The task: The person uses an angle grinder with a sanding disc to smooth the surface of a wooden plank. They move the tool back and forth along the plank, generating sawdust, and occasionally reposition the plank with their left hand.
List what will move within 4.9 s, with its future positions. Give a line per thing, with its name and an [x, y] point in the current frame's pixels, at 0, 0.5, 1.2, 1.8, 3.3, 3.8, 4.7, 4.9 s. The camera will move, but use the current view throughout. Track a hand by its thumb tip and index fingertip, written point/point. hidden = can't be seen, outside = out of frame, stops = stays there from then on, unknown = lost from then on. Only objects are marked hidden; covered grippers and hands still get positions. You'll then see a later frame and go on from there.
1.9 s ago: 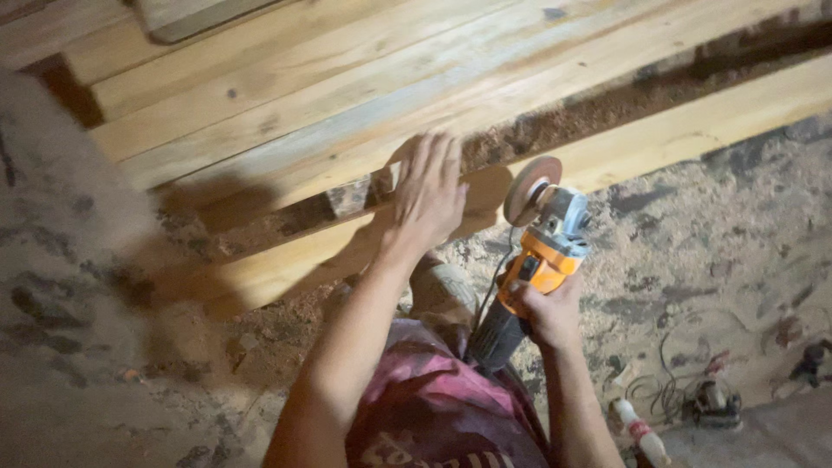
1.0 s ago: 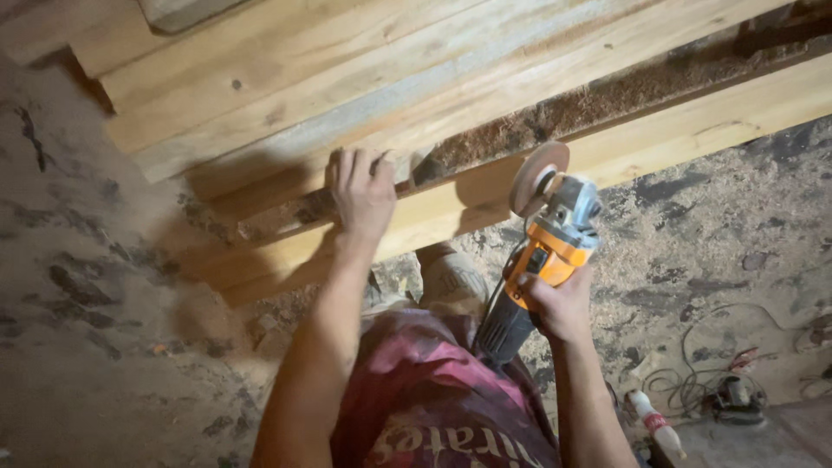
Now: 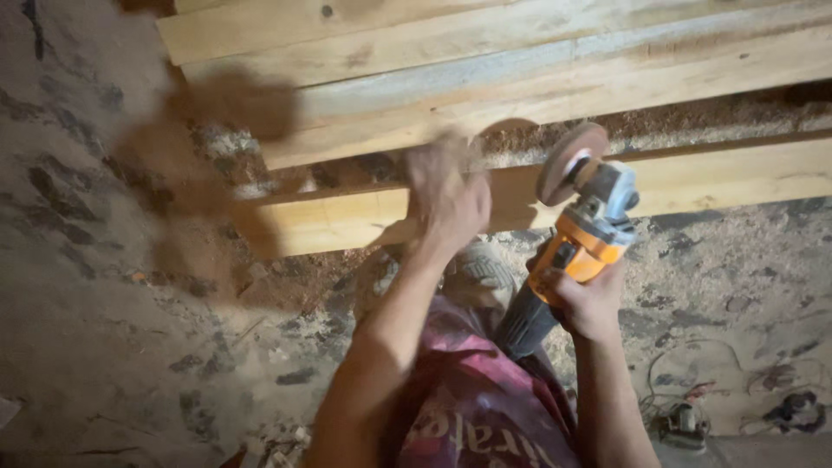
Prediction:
orange angle grinder with sanding disc: [580, 244] [601, 242] [622, 250] [640, 262] [435, 270] [348, 259] [377, 265] [386, 265]
long pale wooden plank: [585, 81] [599, 80] [667, 64] [647, 68] [612, 25] stops
left hand: [474, 180]/[468, 155] [497, 155]/[483, 121] [496, 153]/[472, 122] [564, 135]/[563, 85] [454, 357]/[438, 304] [396, 315]/[348, 267] [416, 325]/[405, 290] [419, 320]/[408, 287]
right hand: [548, 272]/[556, 239] [567, 274]/[583, 234] [586, 277]/[606, 236] [607, 285]/[619, 250] [435, 288]/[428, 251] [337, 259]/[345, 260] [364, 275]/[368, 272] [372, 276]/[381, 281]

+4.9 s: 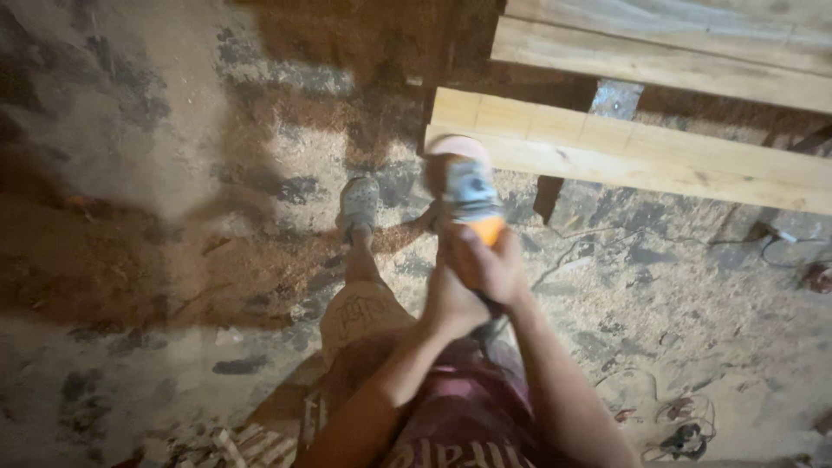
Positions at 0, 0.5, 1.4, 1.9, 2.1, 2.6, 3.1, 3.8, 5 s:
orange angle grinder with sanding disc: [476, 226] [470, 229] [574, 242] [498, 214] [554, 226] [635, 253] [516, 257] [611, 245] [586, 259]
left hand: [502, 288]/[486, 255] [494, 301]/[463, 240] [575, 313]/[542, 228] [535, 294]/[488, 224] [578, 305]/[539, 234] [641, 328]/[612, 255] [579, 315]/[544, 245] [604, 317]/[578, 248] [623, 331]/[581, 254]
right hand: [466, 233]/[462, 242] [466, 231]/[463, 231] [577, 231]/[562, 223] [495, 216]/[491, 208] [555, 220]/[542, 223] [640, 242]/[620, 238] [512, 259]/[515, 245] [617, 242]/[601, 225] [580, 257]/[570, 243]

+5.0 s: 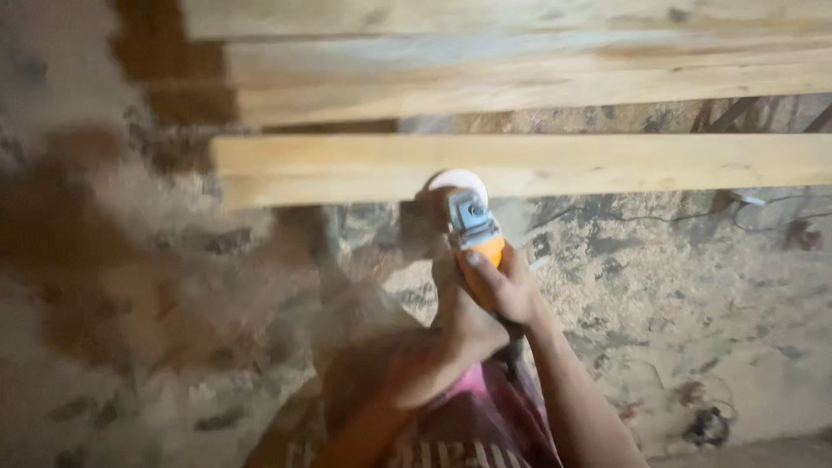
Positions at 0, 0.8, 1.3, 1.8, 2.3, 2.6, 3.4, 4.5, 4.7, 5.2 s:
orange angle grinder with sanding disc: [480, 252] [578, 255] [552, 254] [498, 255] [575, 274] [634, 266] [489, 268] [642, 269] [567, 292] [642, 272]
left hand: [524, 319]/[475, 248] [586, 326]/[560, 258] [582, 321]/[545, 258] [542, 315]/[507, 254] [612, 323]/[565, 266] [647, 334]/[610, 272] [554, 322]/[501, 270] [641, 343]/[622, 275] [611, 309]/[586, 273] [646, 344]/[618, 280]
right hand: [471, 252]/[467, 238] [580, 247]/[565, 250] [547, 251]/[537, 254] [494, 259]/[495, 246] [572, 273]/[562, 261] [637, 260]/[620, 251] [489, 281]/[496, 259] [646, 268]/[622, 260] [559, 299]/[562, 265] [642, 268]/[625, 259]

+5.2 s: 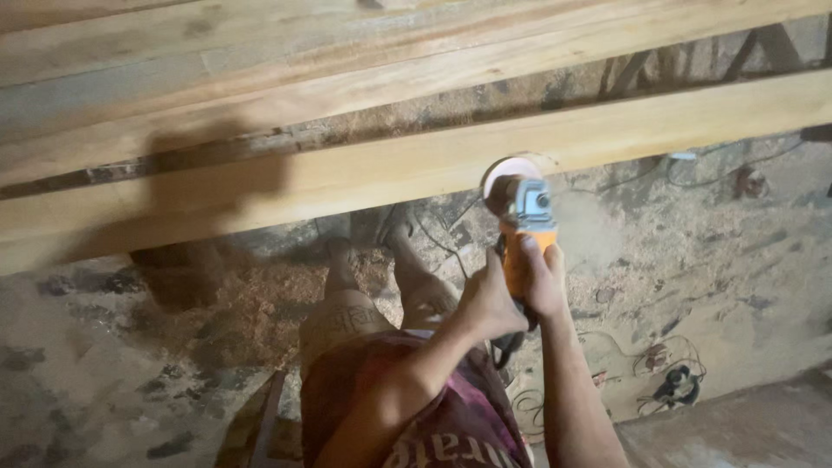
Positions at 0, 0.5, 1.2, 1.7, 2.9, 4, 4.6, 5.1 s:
orange angle grinder with sanding disc: [526, 242] [467, 240] [639, 254] [586, 264] [522, 271] [696, 278] [493, 310] [593, 306]
left hand: [529, 319]/[505, 252] [520, 307]/[489, 239] [651, 322]/[624, 255] [609, 339]/[581, 259] [551, 339]/[519, 270] [693, 357]/[660, 286] [531, 340]/[494, 312] [643, 356]/[595, 301]
right hand: [526, 237]/[512, 229] [458, 250]/[470, 229] [637, 249]/[624, 238] [579, 265]/[573, 254] [516, 272]/[516, 263] [703, 274]/[680, 265] [490, 324]/[495, 293] [588, 311]/[581, 292]

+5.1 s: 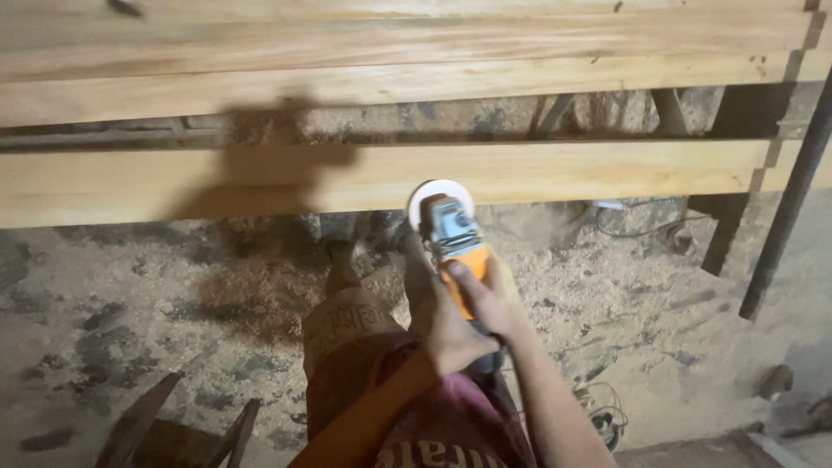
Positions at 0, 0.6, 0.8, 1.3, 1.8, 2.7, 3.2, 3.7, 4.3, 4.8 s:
orange angle grinder with sanding disc: [463, 264] [576, 271] [622, 266] [479, 277] [600, 292] [623, 303] [535, 297] [335, 264] [517, 259] [495, 234]
left hand: [507, 323]/[469, 261] [592, 348]/[556, 279] [622, 344]/[595, 268] [512, 317]/[486, 268] [601, 365]/[585, 287] [629, 369]/[610, 292] [544, 358]/[522, 284] [394, 319]/[343, 276] [507, 338]/[494, 264] [482, 316]/[466, 240]
right hand: [453, 265]/[454, 249] [571, 268]/[557, 262] [625, 261]/[608, 252] [496, 283]/[494, 256] [596, 289]/[589, 277] [626, 295]/[613, 285] [532, 295]/[528, 285] [321, 280]/[350, 258] [486, 272]/[494, 250] [465, 243]/[471, 230]

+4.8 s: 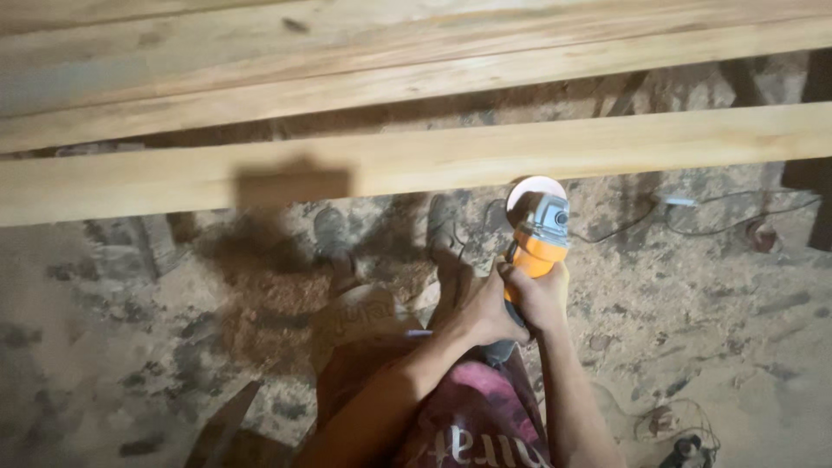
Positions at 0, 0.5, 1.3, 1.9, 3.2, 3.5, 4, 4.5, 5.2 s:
orange angle grinder with sanding disc: [536, 255] [369, 261] [57, 225] [318, 225] [310, 247] [419, 251] [546, 268] [628, 279] [490, 371]
left hand: [529, 337]/[507, 263] [380, 334]/[363, 276] [140, 289]/[104, 238] [322, 309]/[298, 234] [365, 314]/[337, 256] [460, 325]/[433, 267] [569, 340]/[535, 278] [601, 347]/[598, 283] [443, 389]/[467, 332]
right hand: [506, 265]/[512, 253] [336, 277]/[341, 258] [6, 231]/[68, 216] [314, 219]/[311, 215] [291, 254]/[324, 241] [412, 257]/[428, 231] [546, 265]/[542, 253] [646, 280]/[622, 270] [469, 356]/[479, 349]

